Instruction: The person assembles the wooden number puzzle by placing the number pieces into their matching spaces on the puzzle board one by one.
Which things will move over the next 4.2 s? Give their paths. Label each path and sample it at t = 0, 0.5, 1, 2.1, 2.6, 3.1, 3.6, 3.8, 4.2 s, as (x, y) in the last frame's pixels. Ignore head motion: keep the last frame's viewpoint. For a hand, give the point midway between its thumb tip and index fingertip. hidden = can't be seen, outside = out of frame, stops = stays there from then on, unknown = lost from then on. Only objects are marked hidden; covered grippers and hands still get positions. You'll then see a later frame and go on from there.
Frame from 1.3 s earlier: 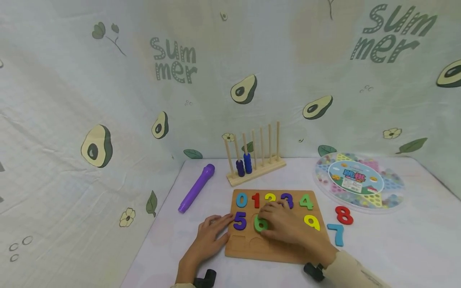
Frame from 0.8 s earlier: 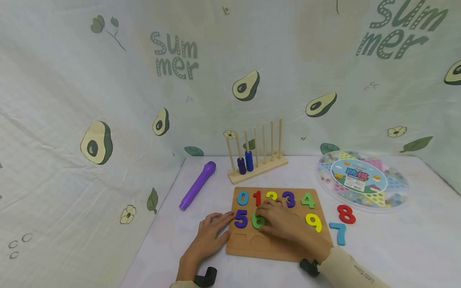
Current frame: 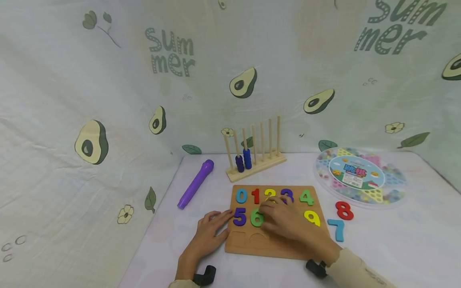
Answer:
light blue number 7 piece: (339, 229) (339, 229) hidden (340, 229) (341, 229) (338, 225) (325, 220) (321, 219) (309, 221)
right hand: (262, 222) (283, 224) (306, 227) (336, 236) (340, 235) (337, 231) (325, 227) (321, 226) (308, 227)

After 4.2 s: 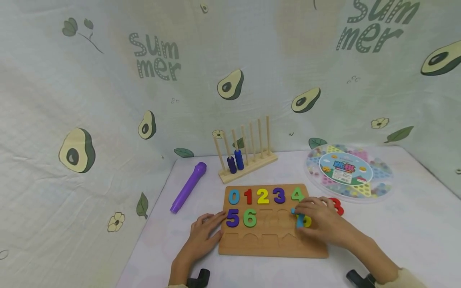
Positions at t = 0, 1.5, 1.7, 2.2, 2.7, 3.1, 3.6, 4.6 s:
light blue number 7 piece: (300, 218) (276, 217) (274, 216) (270, 216) stops
right hand: (299, 225) (274, 223) (272, 223) (268, 222) (265, 223) (265, 223) (279, 220) (334, 216)

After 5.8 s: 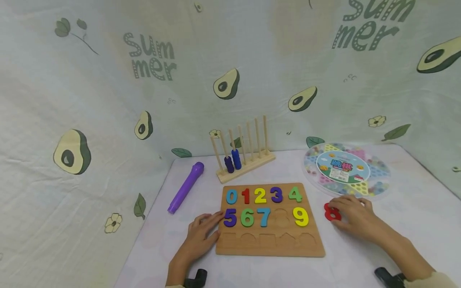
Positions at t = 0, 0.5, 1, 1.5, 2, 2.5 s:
red number 8 piece: (332, 212) (327, 211) (317, 211) (309, 212) (301, 214) (293, 216)
right hand: (335, 219) (329, 217) (318, 217) (310, 219) (302, 220) (295, 222)

